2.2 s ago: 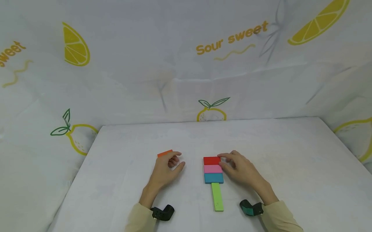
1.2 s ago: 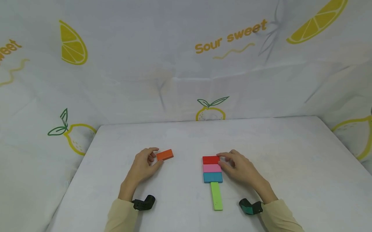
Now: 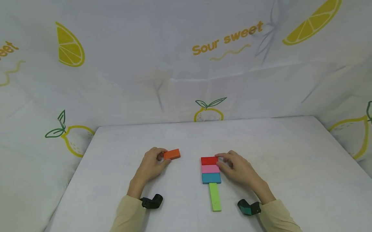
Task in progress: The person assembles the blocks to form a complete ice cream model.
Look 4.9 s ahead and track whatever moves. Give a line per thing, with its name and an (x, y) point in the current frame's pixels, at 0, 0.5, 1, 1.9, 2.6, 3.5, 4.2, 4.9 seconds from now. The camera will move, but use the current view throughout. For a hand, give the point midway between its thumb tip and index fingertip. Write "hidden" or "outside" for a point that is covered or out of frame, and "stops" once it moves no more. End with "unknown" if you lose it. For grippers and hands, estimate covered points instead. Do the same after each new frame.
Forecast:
orange block: (172, 154) (181, 154) (186, 154) (193, 153) (196, 154) (198, 154) (201, 154) (205, 154)
left hand: (172, 158) (181, 157) (186, 156) (194, 155) (196, 155) (195, 154) (198, 155) (202, 155)

